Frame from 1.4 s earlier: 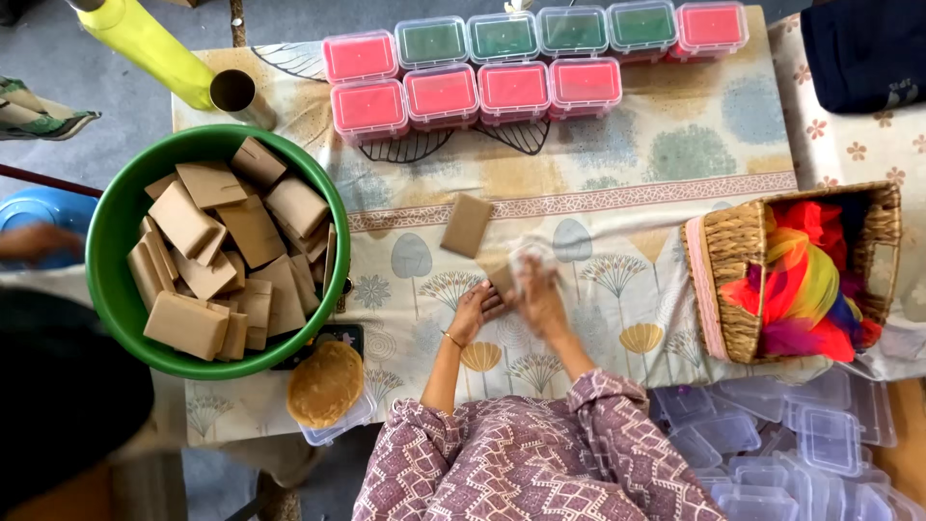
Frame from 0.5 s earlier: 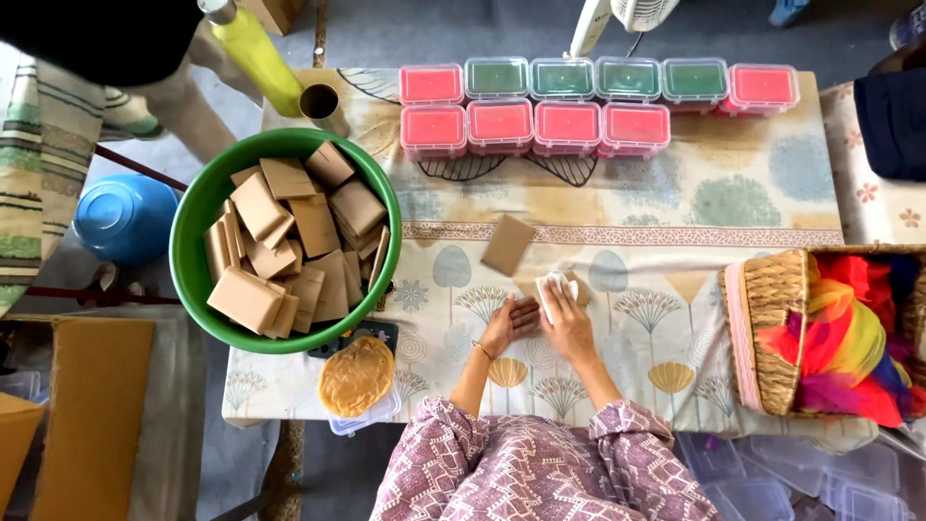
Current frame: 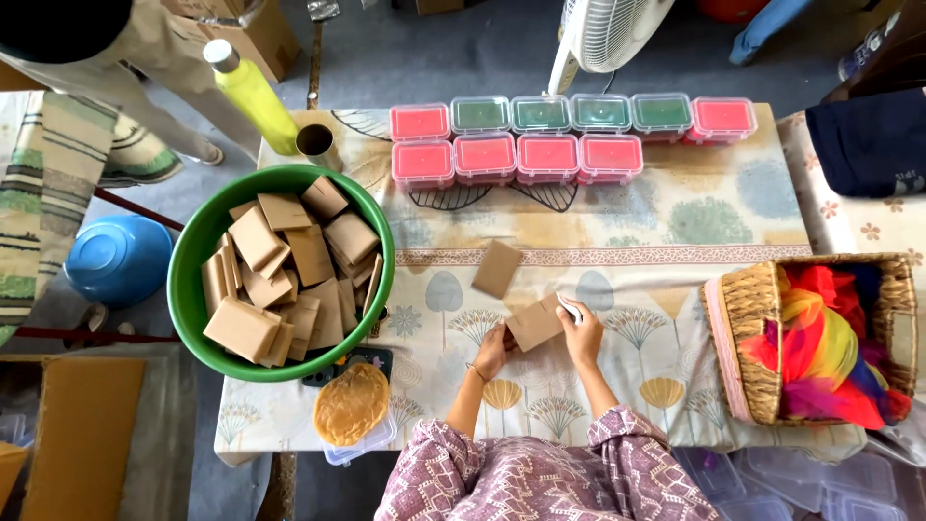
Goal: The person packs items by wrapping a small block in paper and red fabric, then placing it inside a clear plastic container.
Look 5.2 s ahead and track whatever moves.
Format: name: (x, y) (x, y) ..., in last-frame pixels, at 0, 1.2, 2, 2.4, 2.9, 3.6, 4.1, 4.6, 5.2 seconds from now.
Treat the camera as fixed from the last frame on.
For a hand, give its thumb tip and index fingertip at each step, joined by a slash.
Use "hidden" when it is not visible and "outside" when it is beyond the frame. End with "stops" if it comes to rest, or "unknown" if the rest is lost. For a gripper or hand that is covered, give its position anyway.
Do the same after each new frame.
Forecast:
brown cardboard block: (535, 323) (532, 321) (539, 318) (533, 326) (531, 323) (535, 321) (553, 314) (556, 312) (541, 318)
white wiping cloth: (570, 308) (551, 309) (559, 307) (575, 307) (565, 315) (569, 316) (530, 318) (539, 315) (574, 312)
left hand: (502, 319)/(520, 322) (503, 314)/(522, 321) (521, 325)/(525, 325) (511, 324)/(522, 326) (509, 321)/(517, 328) (498, 315)/(507, 312) (512, 329)/(516, 320) (500, 320)/(516, 320) (506, 320)/(520, 322)
right hand: (558, 306)/(564, 298) (540, 332)/(544, 294) (551, 322)/(556, 298) (533, 318)/(554, 286) (519, 331)/(550, 292) (557, 310)/(563, 297) (511, 344)/(520, 310) (506, 346)/(532, 302) (557, 307)/(565, 299)

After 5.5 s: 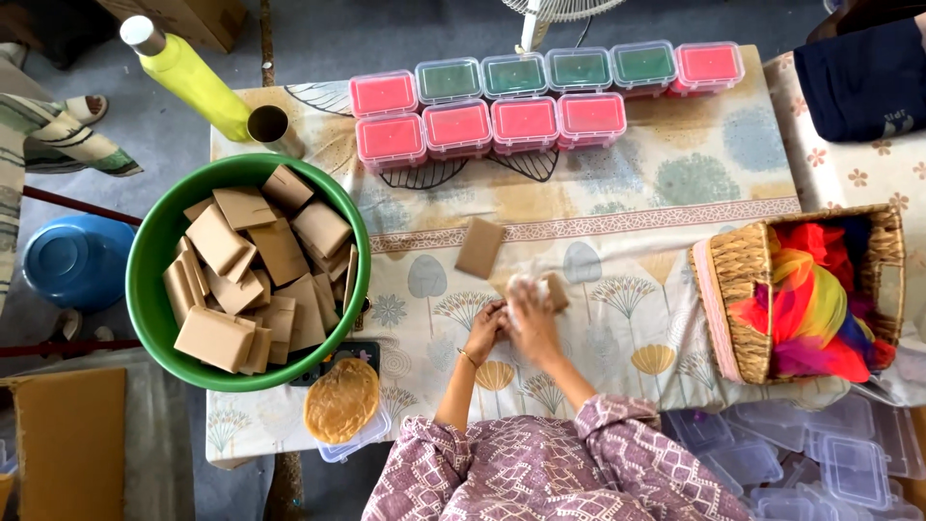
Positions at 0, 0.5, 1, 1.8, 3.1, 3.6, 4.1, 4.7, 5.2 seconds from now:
brown cardboard block: (551, 294) (563, 287) (537, 292) (527, 308) (526, 292) (539, 283) (542, 296) (527, 299) (512, 288)
white wiping cloth: (524, 289) (536, 284) (559, 278) (560, 289) (558, 290) (514, 293) (527, 288) (546, 265) (539, 276)
left hand: (505, 309)/(511, 303) (493, 301)/(509, 296) (490, 300)/(508, 297) (498, 302)/(506, 300) (491, 297)/(506, 295) (504, 300)/(511, 295) (502, 304)/(506, 297) (506, 301)/(512, 294) (497, 289)/(514, 293)
right hand: (513, 305)/(511, 286) (529, 300)/(522, 278) (526, 301)/(555, 262) (553, 289)/(554, 273) (534, 288)/(542, 274) (510, 313)/(511, 283) (498, 323)/(518, 278) (555, 273)/(544, 254) (533, 296)/(539, 272)

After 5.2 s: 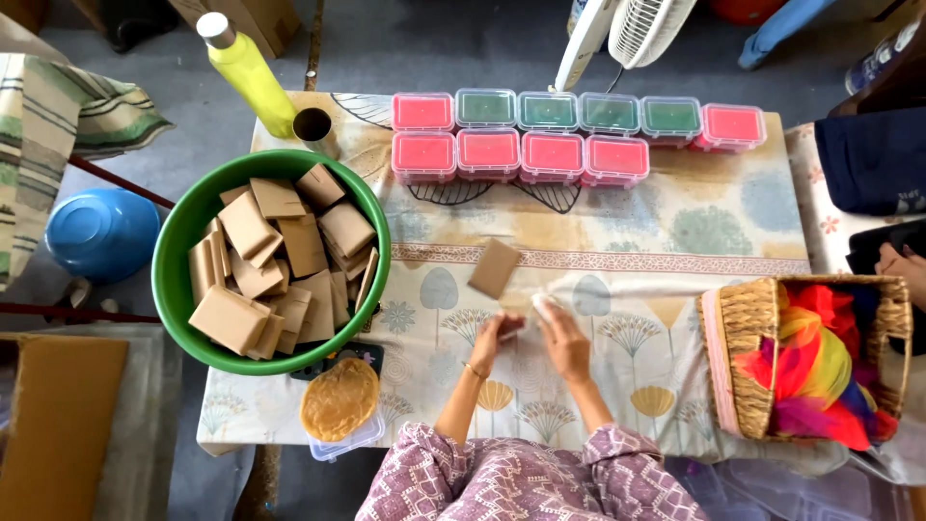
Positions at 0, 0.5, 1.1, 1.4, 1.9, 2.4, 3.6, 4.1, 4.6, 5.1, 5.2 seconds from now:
brown cardboard block: (518, 311) (561, 314) (552, 315) (552, 315) (552, 315) (552, 315) (552, 315) (534, 344) (531, 360) (522, 336) (522, 335)
brown cardboard block: (495, 268) (495, 268) (495, 268) (495, 268) (495, 268) (495, 264) (506, 324) (532, 328) (532, 331) (523, 326) (523, 325)
white wiping cloth: (544, 304) (596, 310) (501, 297) (346, 286) (335, 291) stops
left hand: (501, 312)/(516, 318) (541, 307)/(528, 287) (515, 336)/(518, 311) (357, 290)/(346, 286) (371, 261)/(380, 260) (500, 298)/(477, 250) (516, 336)/(481, 316) (511, 346)/(494, 328) (515, 348)/(494, 322) (498, 350)/(502, 319) (500, 344)/(499, 317)
right hand: (536, 323)/(545, 300) (579, 302)/(590, 304) (556, 282)/(508, 288) (517, 311)/(471, 308) (561, 319)/(548, 315) (559, 350)/(564, 337) (516, 348)/(519, 324) (545, 330)/(555, 325) (541, 338)/(562, 315) (535, 343)/(545, 315) (535, 345)/(544, 315)

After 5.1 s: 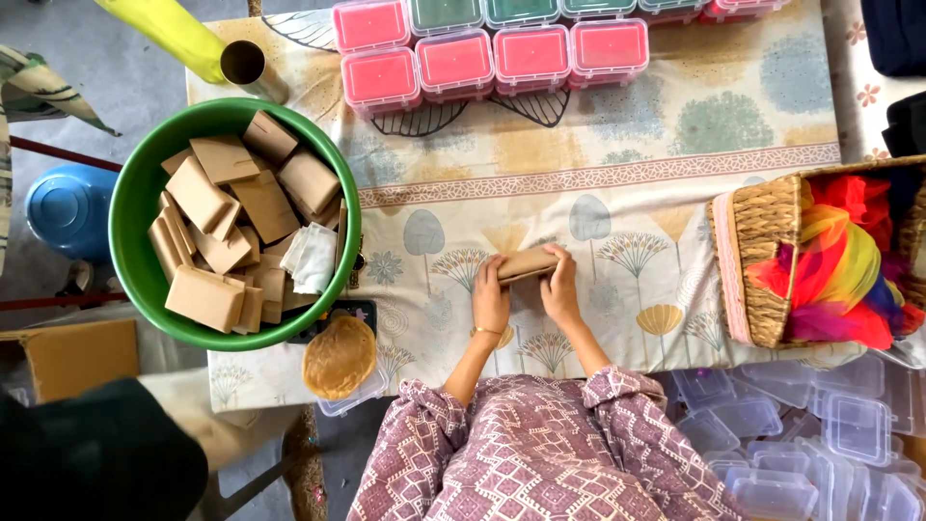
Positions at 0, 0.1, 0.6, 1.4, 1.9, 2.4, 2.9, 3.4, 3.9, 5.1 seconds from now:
brown cardboard block: (525, 262) (526, 260) (526, 259) (519, 259) (520, 262) (524, 265) (533, 236) stops
left hand: (502, 288)/(503, 257) (504, 282)/(500, 254) (507, 279)/(496, 251) (501, 265)/(479, 241) (491, 275)/(499, 237) (508, 284)/(504, 238) (489, 301)/(469, 268) (479, 305)/(480, 291) outside (678, 314)/(631, 315)
right hand: (542, 275)/(549, 245) (542, 277)/(549, 245) (542, 269)/(550, 244) (548, 256)/(555, 240) (543, 281)/(538, 234) (549, 281)/(545, 233) (520, 291)/(511, 280) (544, 316)/(546, 303) (566, 339)/(569, 326) (893, 230)/(898, 222)

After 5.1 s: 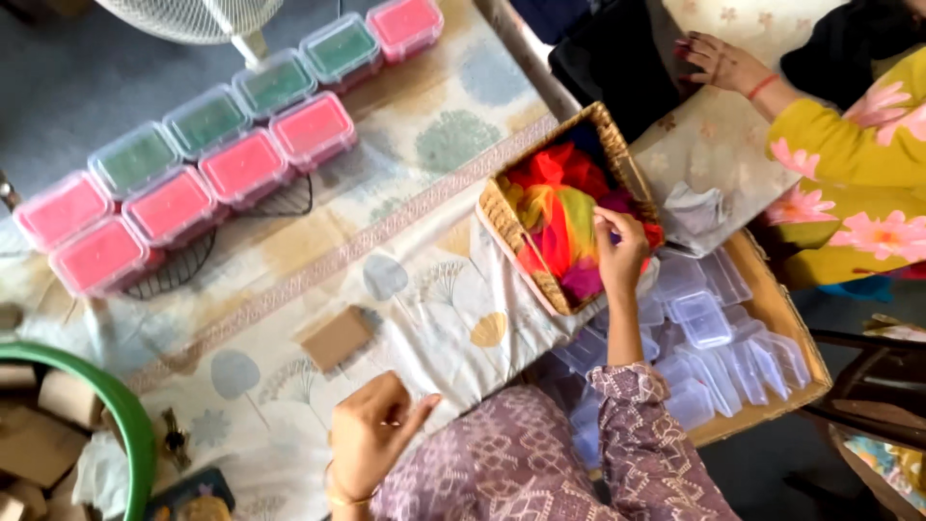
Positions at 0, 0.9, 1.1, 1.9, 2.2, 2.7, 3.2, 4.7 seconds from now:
red sheer fabric: hidden (480, 334) (441, 313) (274, 354) (277, 377) (324, 371) (322, 380) (316, 406)
blue-purple sheer fabric: hidden (517, 326) (456, 350) (552, 236) (523, 194) (516, 207) (509, 194) (496, 238)
left hand: (439, 399)/(400, 423) (449, 334)/(450, 317) (434, 322)/(434, 302) (239, 376)/(236, 365) (273, 381)/(263, 370) (302, 378)/(303, 366) (309, 383)/(311, 370) (297, 400)/(291, 380)
right hand: (597, 218)/(597, 210) (444, 348)/(441, 340) (454, 335)/(453, 297) (573, 249)/(563, 241) (517, 238)/(525, 241) (523, 248)/(513, 217) (511, 182)/(516, 177) (289, 411)/(280, 369)

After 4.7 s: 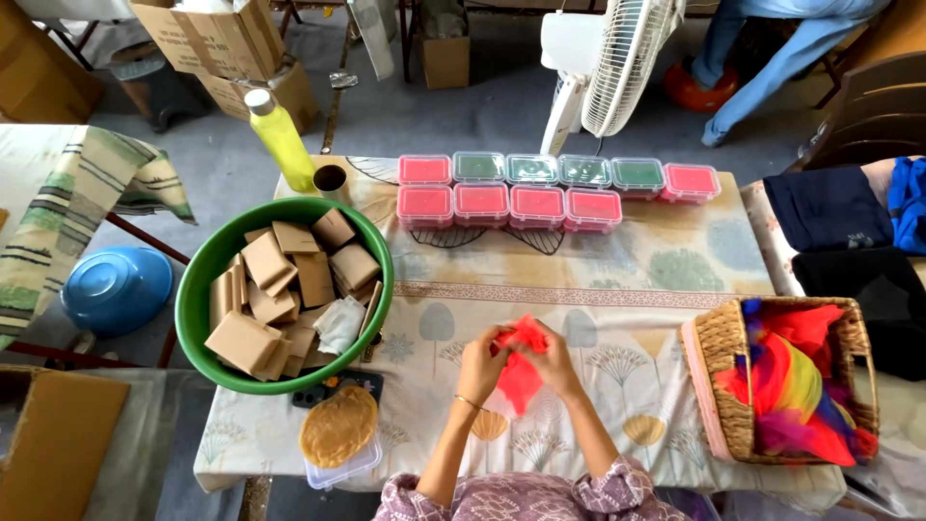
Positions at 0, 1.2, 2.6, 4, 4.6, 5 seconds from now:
red sheer fabric: (521, 359) (493, 361) (534, 339) (516, 342) (454, 404) (469, 413)
left hand: (508, 347)/(512, 331) (518, 356)/(520, 338) (537, 337)/(533, 319) (472, 336)/(471, 324) (515, 347)/(516, 325) (525, 346)/(518, 321)
right hand: (510, 346)/(514, 317) (517, 356)/(514, 327) (562, 325)/(554, 317) (586, 343)/(583, 335) (509, 353)/(516, 323) (536, 339)/(534, 336)

